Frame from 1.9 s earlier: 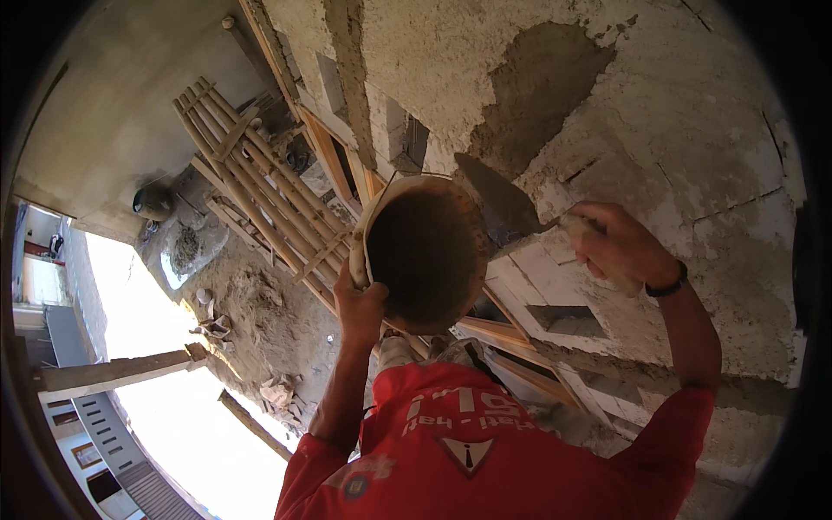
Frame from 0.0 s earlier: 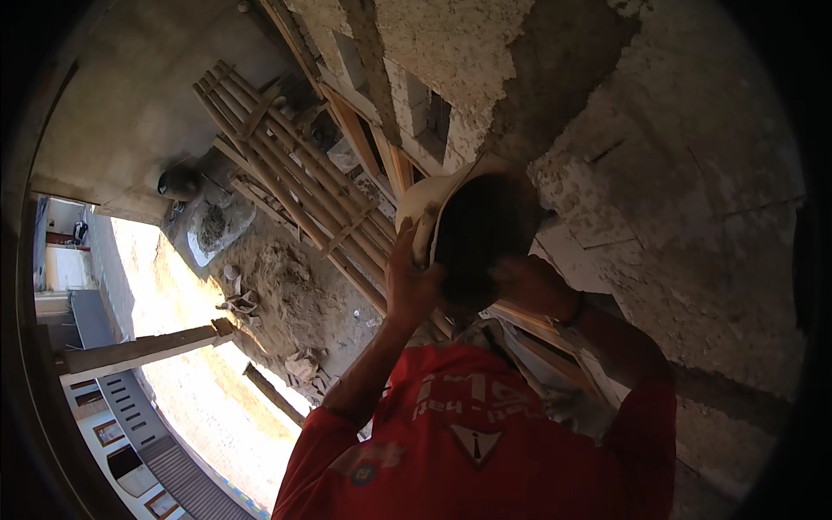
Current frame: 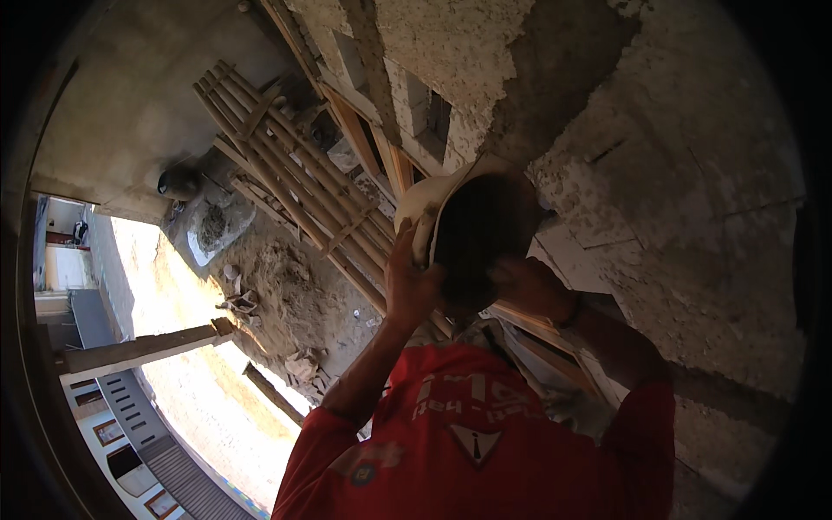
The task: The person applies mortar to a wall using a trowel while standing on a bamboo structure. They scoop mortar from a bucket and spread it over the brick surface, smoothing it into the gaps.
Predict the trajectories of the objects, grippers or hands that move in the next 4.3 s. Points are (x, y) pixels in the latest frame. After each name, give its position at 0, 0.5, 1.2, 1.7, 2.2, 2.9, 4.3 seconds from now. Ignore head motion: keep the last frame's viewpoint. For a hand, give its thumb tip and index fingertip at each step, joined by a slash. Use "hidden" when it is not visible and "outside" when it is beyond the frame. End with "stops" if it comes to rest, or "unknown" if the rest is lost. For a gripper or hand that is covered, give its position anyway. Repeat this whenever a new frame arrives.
mortar bucket with wire handle: (471, 237) (484, 236) (477, 227) (419, 231) (439, 239) (445, 237) (467, 231)
pointed trowel with wooden handle: (486, 263) (503, 263) (533, 233) (552, 117) (664, 131) (474, 228) hidden
left hand: (434, 265)/(415, 224) (444, 265)/(433, 221) (436, 260)/(422, 223) (381, 270)/(370, 241) (402, 271)/(394, 241) (406, 267)/(390, 221) (434, 262)/(419, 214)
right hand: (493, 287)/(493, 268) (523, 291)/(530, 278) (575, 278)/(582, 246) (716, 287)/(688, 161) (685, 175)/(679, 137) (490, 264)/(482, 239) (524, 240)/(523, 236)

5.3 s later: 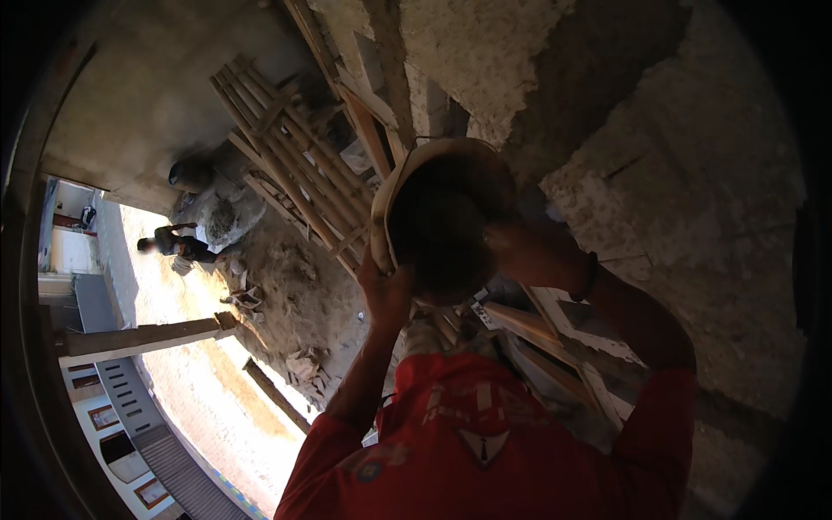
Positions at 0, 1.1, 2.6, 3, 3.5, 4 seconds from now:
mortar bucket with wire handle: (445, 221) (487, 242) (476, 223) (484, 234) (471, 234) (469, 229)
pointed trowel with wooden handle: (478, 234) hidden (516, 232) (507, 255) (533, 234) hidden
left hand: (405, 262)/(389, 230) (439, 265)/(432, 215) (429, 261)/(416, 221) (436, 262)/(423, 216) (438, 260)/(421, 212) (424, 262)/(409, 209)
right hand: (499, 252)/(492, 237) (534, 242)/(525, 223) (539, 256)/(531, 236) (527, 274)/(518, 260) (555, 243)/(558, 238) (517, 284)/(521, 271)

